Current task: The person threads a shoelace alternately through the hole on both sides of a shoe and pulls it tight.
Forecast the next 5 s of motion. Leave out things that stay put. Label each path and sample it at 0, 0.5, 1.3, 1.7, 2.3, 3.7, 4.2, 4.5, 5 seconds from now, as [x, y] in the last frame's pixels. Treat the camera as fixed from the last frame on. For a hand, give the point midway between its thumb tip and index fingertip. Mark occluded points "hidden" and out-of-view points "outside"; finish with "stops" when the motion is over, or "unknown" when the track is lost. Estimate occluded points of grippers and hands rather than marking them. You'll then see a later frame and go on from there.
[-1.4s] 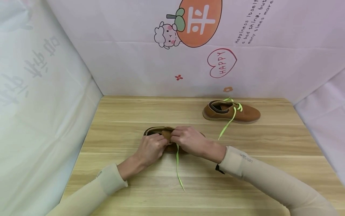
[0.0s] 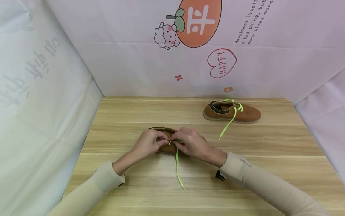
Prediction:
neon green shoelace: [177, 150] [177, 151] [178, 151] [177, 150] [176, 137] [177, 141] stops
right hand: [176, 141] [174, 142] [174, 140] [177, 142] [175, 156] [183, 172] [197, 166] [201, 164] [185, 177]

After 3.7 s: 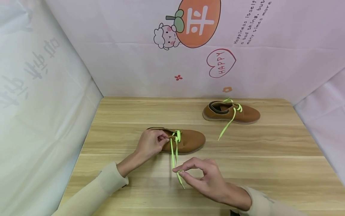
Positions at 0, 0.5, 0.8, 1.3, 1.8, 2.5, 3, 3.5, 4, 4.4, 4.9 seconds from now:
left hand: [171, 141] [171, 141] [171, 141] [171, 141] [171, 140] [171, 140] [172, 140] [171, 133] [171, 129] stops
right hand: [183, 172] [197, 166] [201, 164] [185, 178] [174, 184] [171, 183] [180, 185] [182, 180] [182, 177] [182, 176] [179, 173]

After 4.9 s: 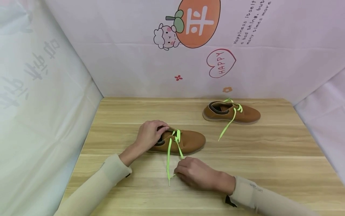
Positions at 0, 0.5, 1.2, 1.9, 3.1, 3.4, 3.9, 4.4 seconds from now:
right hand: [179, 174] [179, 159] [180, 137] [178, 135] [176, 128] stops

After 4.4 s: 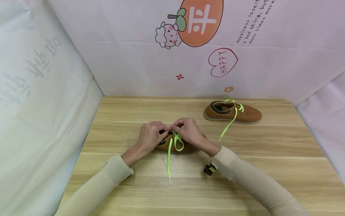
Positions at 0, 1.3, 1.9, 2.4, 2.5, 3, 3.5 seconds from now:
right hand: [174, 128] [196, 93] [202, 87] [206, 85] [208, 85] [208, 88] [204, 97]

